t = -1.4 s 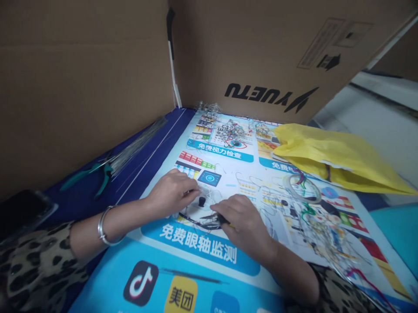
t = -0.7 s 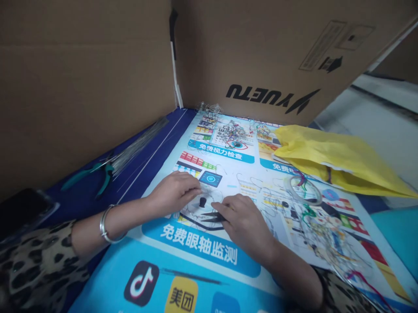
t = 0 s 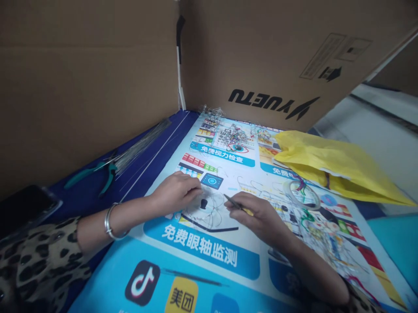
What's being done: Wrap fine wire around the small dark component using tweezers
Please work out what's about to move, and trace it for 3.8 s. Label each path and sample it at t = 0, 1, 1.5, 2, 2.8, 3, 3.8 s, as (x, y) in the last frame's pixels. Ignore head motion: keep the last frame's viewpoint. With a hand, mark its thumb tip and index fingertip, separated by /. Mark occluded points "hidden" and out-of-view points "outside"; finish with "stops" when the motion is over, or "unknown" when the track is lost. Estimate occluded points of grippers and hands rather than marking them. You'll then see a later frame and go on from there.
small dark needle-nose pliers (tweezers): (236, 205) (214, 206) (212, 207) (214, 202) stops
right hand: (229, 212)/(225, 208) (211, 212)/(220, 206) (212, 211)/(219, 206) (216, 208)/(223, 201) stops

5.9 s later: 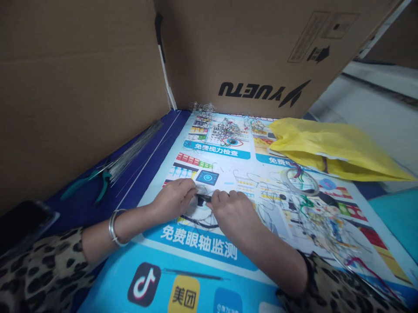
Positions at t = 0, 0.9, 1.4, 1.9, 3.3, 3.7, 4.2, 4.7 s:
small dark needle-nose pliers (tweezers): (208, 199) (208, 199) (208, 199) (211, 202) (225, 211) (239, 204) (234, 200) (233, 200)
fine silver wire coil piece: (201, 192) (199, 192) (199, 192) (200, 193) (217, 200) stops
left hand: (195, 190)/(194, 195) (192, 187)/(190, 192) (191, 188)/(190, 194) (192, 190)/(190, 195) (209, 197)/(210, 199) stops
right hand: (214, 203)/(219, 203) (215, 204)/(218, 201) (216, 204)/(219, 204) (215, 208)/(219, 195) (228, 218)/(236, 215) (242, 207)/(255, 216) (234, 200)/(245, 208) (233, 201)/(243, 207)

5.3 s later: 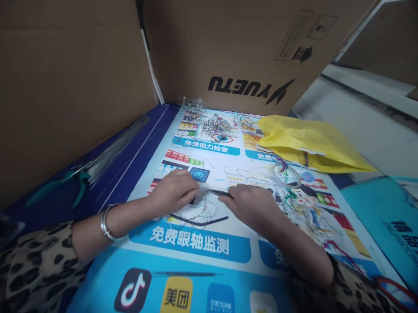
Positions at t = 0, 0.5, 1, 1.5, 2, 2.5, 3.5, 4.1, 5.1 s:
small dark needle-nose pliers (tweezers): (224, 194) (207, 197) (205, 198) (204, 197) (206, 197) (208, 201) (207, 204) stops
fine silver wire coil piece: (202, 195) (192, 192) (193, 192) (194, 192) (193, 192) (194, 194) (192, 196) stops
left hand: (198, 190)/(198, 194) (187, 190)/(188, 192) (188, 193)/(193, 191) (186, 194)/(192, 194) (185, 192)/(192, 191) (184, 195)/(192, 193) (185, 199)/(193, 200) (186, 199)/(195, 198) (186, 196)/(190, 197)
right hand: (223, 196)/(232, 199) (208, 203)/(218, 201) (207, 203)/(216, 202) (207, 202)/(215, 202) (209, 203)/(217, 202) (210, 206)/(218, 204) (207, 210)/(217, 208) stops

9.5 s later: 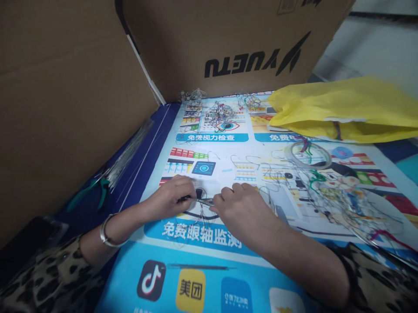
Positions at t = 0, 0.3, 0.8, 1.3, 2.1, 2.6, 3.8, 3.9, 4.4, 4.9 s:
small dark needle-nose pliers (tweezers): (210, 203) (212, 199) (210, 200) (209, 200) (224, 189) (230, 163) (227, 164) (223, 166) (213, 180) (209, 184)
fine silver wire coil piece: (199, 200) (190, 190) (191, 189) (192, 197) (200, 198) (204, 190) (204, 190) (204, 190) (187, 188) (187, 191)
left hand: (192, 197)/(194, 202) (184, 193)/(189, 184) (189, 190)/(192, 181) (185, 199)/(195, 196) (193, 216)/(202, 190) (201, 194)/(201, 173) (194, 190)/(201, 174) (190, 187)/(198, 172) (178, 176)/(186, 186) (184, 180)/(183, 189)
right hand: (217, 206)/(224, 207) (216, 204)/(224, 203) (213, 204)/(222, 203) (213, 203)/(222, 203) (224, 193)/(233, 192) (231, 165)/(241, 165) (227, 169)/(237, 170) (224, 172)/(233, 173) (214, 186)/(224, 186) (210, 189)/(217, 190)

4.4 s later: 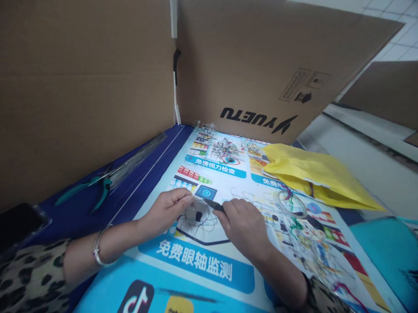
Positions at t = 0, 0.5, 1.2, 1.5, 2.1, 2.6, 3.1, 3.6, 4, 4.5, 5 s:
small dark needle-nose pliers (tweezers): (217, 206) (215, 209) (217, 207) (226, 205) (224, 206) (225, 205) (226, 206) (224, 207) stops
left hand: (194, 196)/(195, 207) (199, 201)/(193, 208) (203, 195)/(195, 203) (198, 187)/(200, 187) (196, 190)/(195, 194) (198, 192)/(194, 200) (200, 193)/(195, 200) (201, 194)/(192, 199) (201, 195)/(191, 199) (201, 195)/(193, 201) (201, 196)/(193, 202)

